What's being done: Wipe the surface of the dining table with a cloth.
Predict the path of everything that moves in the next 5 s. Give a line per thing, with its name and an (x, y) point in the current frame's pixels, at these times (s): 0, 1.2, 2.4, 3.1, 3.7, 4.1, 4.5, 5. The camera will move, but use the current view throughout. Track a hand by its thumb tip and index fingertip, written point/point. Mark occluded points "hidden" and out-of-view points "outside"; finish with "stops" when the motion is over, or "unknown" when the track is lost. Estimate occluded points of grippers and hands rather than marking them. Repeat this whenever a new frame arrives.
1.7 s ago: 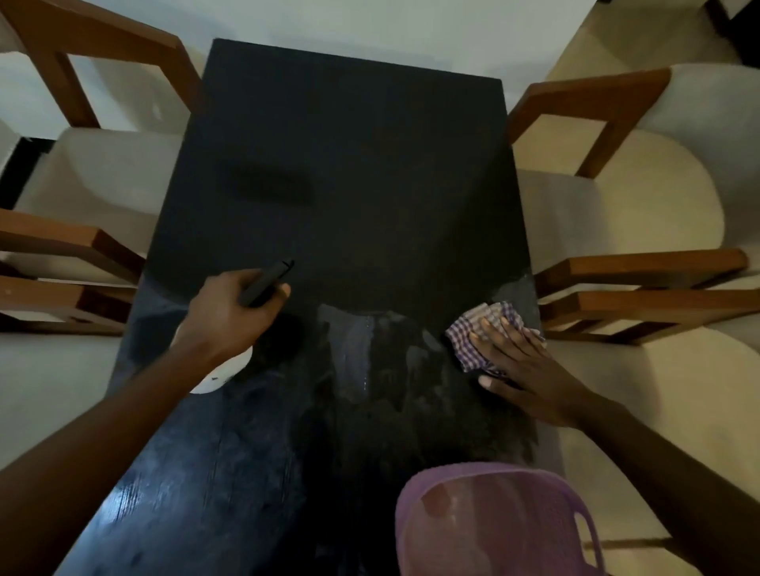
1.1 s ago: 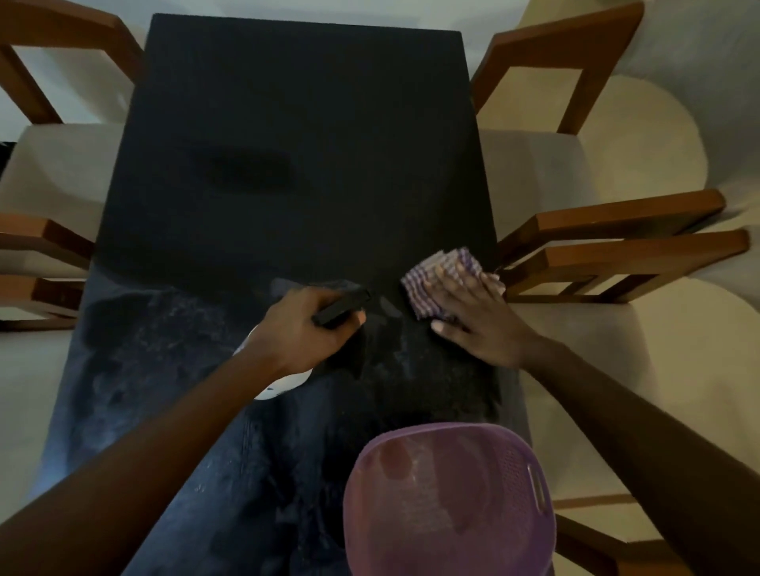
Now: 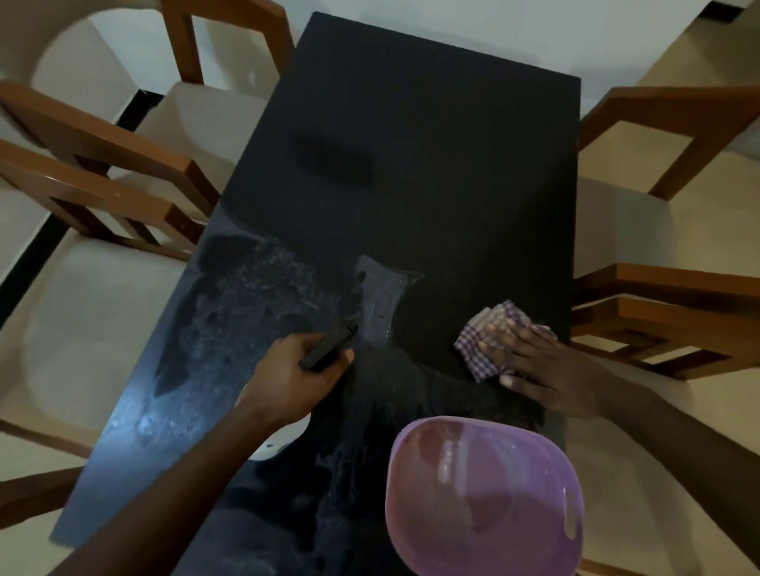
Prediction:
checkered cloth: (499, 338) (385, 278) (321, 475) (315, 506) (297, 524) outside (220, 546) (252, 390)
white spray bottle with black nozzle: (294, 401) (247, 434) (182, 555) outside outside outside outside outside
left hand: (348, 351)/(329, 375) (298, 369)/(289, 393) (256, 484)/(251, 496) (257, 540)/(244, 561) outside outside outside (73, 573)/outside
right hand: (504, 378)/(485, 344) (355, 318)/(368, 272) (283, 549)/(306, 469) outside/(283, 510) outside/(274, 517) outside outside/(187, 566) (196, 448)/(238, 381)

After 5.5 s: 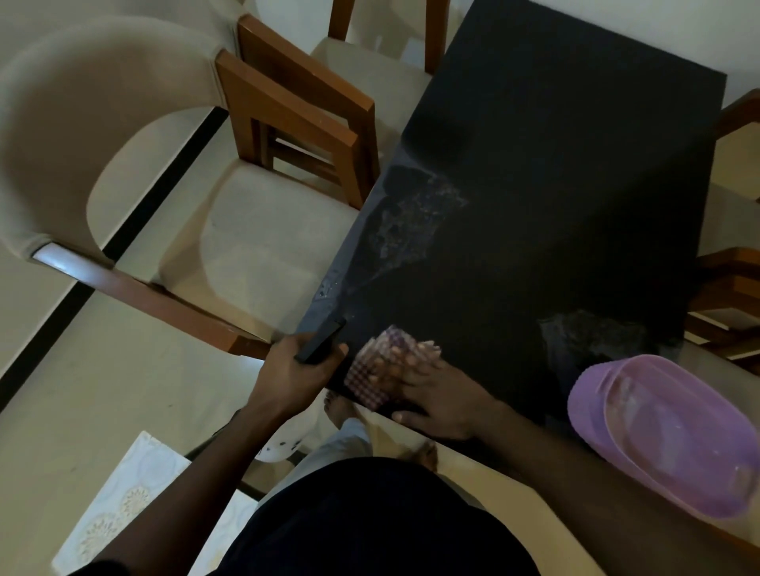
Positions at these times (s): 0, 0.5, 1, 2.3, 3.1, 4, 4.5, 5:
checkered cloth: (387, 365) (339, 288) (377, 316) (415, 190) (456, 158) (418, 125) (391, 256) (453, 349)
white spray bottle with black nozzle: (297, 404) (279, 399) (266, 369) (332, 287) (344, 269) (343, 271) (346, 272) (354, 314)
left hand: (343, 347)/(327, 371) (320, 342)/(311, 363) (314, 317)/(302, 337) (371, 234)/(359, 258) (382, 218)/(369, 242) (378, 221)/(363, 246) (385, 228)/(380, 241) (407, 273)/(397, 288)
right hand: (394, 412)/(377, 374) (318, 343)/(320, 294) (382, 361)/(371, 329) (384, 223)/(398, 196) (427, 176)/(440, 159) (404, 149)/(405, 130) (355, 315)/(347, 292) (439, 381)/(439, 355)

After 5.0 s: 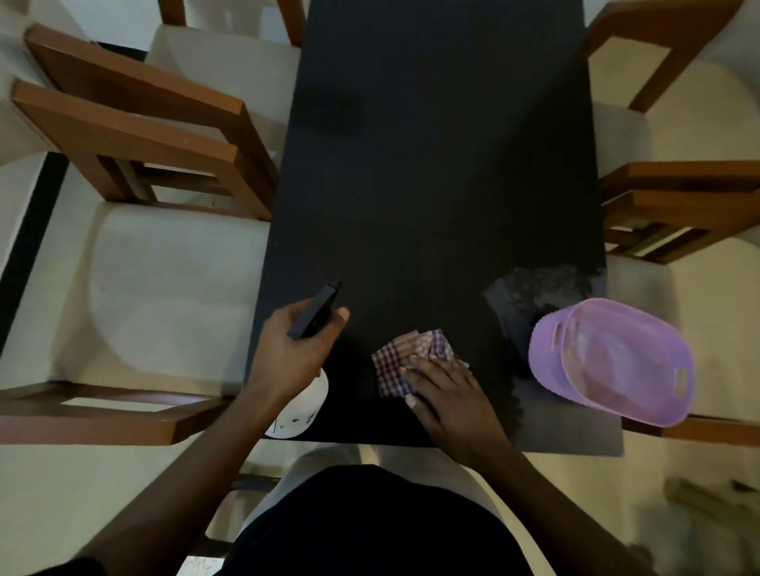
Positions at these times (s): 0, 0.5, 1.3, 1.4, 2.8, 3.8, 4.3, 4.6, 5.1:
checkered cloth: (414, 360) (409, 378) (699, 383) (684, 376) (635, 352) (635, 352) (360, 306) (365, 300) (561, 291)
white spray bottle with black nozzle: (299, 374) (355, 383) (663, 362) (648, 362) (326, 359) (326, 359) (326, 359) (337, 368) (541, 385)
pink plastic basket: (613, 361) (613, 361) (613, 361) (613, 361) (591, 343) (353, 335) stops
left hand: (343, 307)/(337, 326) (413, 334)/(406, 349) (752, 337)/(724, 328) (726, 341)/(702, 327) (535, 332)/(540, 332) (285, 370)/(275, 355) (356, 346)/(313, 297) (367, 332)/(357, 301) (570, 327)/(564, 333)
right hand: (411, 396)/(402, 367) (416, 382)/(424, 376) (690, 378)/(684, 360) (669, 376)/(667, 353) (684, 354)/(673, 359) (427, 292)/(422, 271) (376, 317)/(371, 294) (372, 307)/(380, 306) (622, 306)/(603, 280)

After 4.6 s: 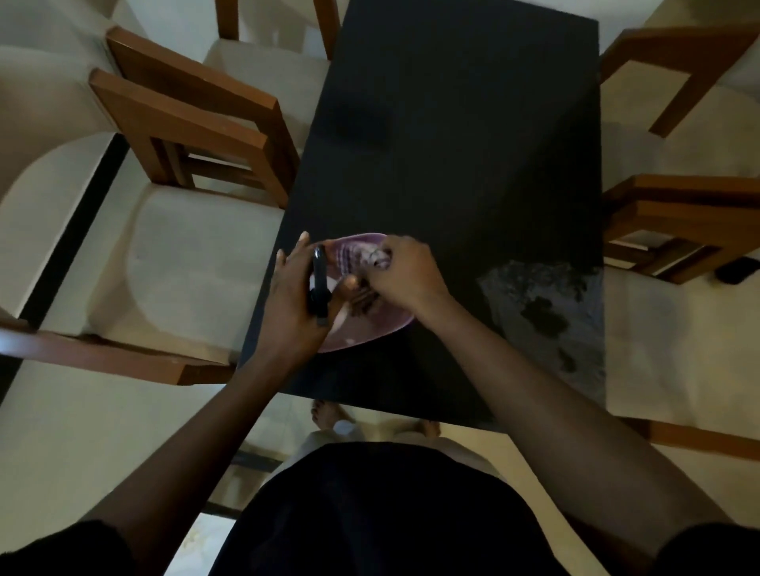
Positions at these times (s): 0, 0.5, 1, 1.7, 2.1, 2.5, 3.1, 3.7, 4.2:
checkered cloth: (363, 271) (554, 284) (597, 282) (574, 294) (515, 304) (555, 318) (490, 337) (523, 301) (566, 388)
white spray bottle with black nozzle: (323, 304) (505, 336) (552, 399) (536, 412) (526, 412) (518, 413) (498, 432) (518, 456) (512, 497)
left hand: (353, 278)/(346, 247) (536, 287)/(531, 293) (605, 358)/(596, 375) (586, 370)/(571, 381) (566, 354)/(555, 369) (557, 353)/(545, 369) (530, 371)/(523, 383) (550, 395)/(547, 413) (563, 449)/(559, 467)
right hand: (366, 269)/(372, 268) (599, 287)/(586, 265) (631, 305)/(632, 276) (600, 333)/(592, 298) (531, 347)/(512, 315) (592, 359)/(572, 327) (510, 388)/(480, 363) (525, 336)/(513, 301) (597, 442)/(583, 406)

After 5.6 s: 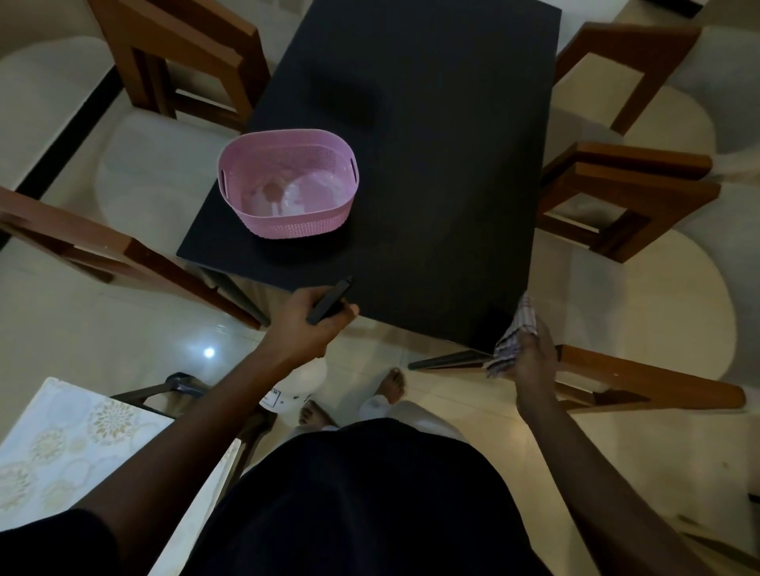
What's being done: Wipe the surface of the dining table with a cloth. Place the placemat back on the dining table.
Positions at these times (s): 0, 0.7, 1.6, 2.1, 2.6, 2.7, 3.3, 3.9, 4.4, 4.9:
checkered cloth: (514, 336) (373, 272) (332, 163) (301, 164) (304, 188) (305, 178) (309, 188) stops
white spray bottle with black nozzle: (303, 360) (317, 302) (265, 159) (266, 177) (261, 184) stops
stack of white floral placemats: (95, 469) (95, 469) (95, 469) (95, 469) (95, 469) (95, 469) (95, 469) (95, 469) (95, 469) (87, 492)
left hand: (355, 305)/(348, 315) (363, 242)/(359, 254) (287, 118)/(265, 111) (284, 177)/(272, 138) (270, 184)/(256, 132) (266, 183)/(252, 128) (245, 173)/(223, 134) (206, 316)/(177, 298) (92, 527)/(71, 523) (106, 571)/outside
right hand: (523, 328)/(527, 315) (365, 300)/(346, 276) (332, 138)/(336, 132) (301, 154)/(295, 152) (304, 165)/(317, 158) (296, 166)/(295, 154) (293, 158)/(289, 141) (233, 274)/(219, 258) (144, 448)/(136, 436) (164, 462)/(164, 432)

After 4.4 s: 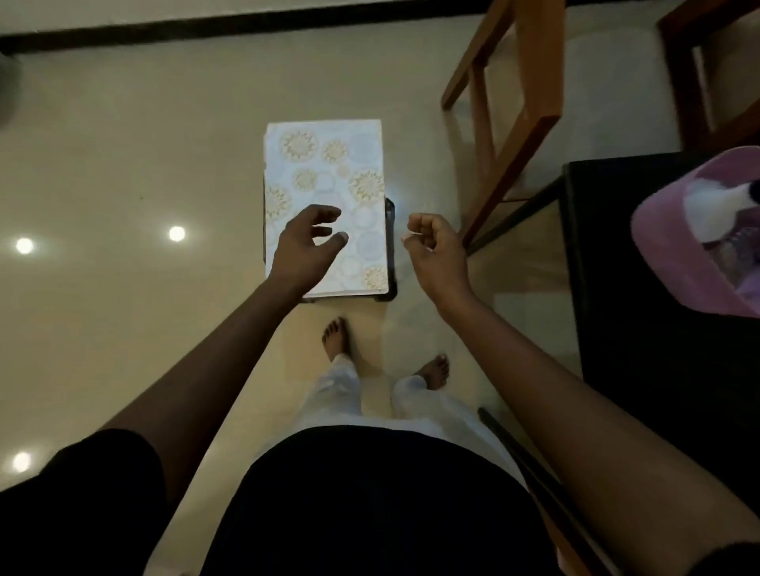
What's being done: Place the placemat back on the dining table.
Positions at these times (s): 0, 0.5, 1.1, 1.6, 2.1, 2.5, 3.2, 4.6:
stack of white floral placemats: (325, 207) (324, 202) (323, 203) (368, 174) (689, 232) outside outside outside
left hand: (345, 234)/(339, 215) (280, 245)/(266, 233) (259, 266)/(268, 255) (279, 248)/(285, 232) (477, 286)/(491, 260) (677, 402)/(708, 390) (670, 386)/(680, 378) (695, 176)/(702, 172)
right hand: (406, 237)/(409, 224) (361, 244)/(378, 230) (376, 241)/(374, 234) (430, 241)/(429, 222) (732, 416)/(757, 388) outside (744, 567)/(754, 550) outside

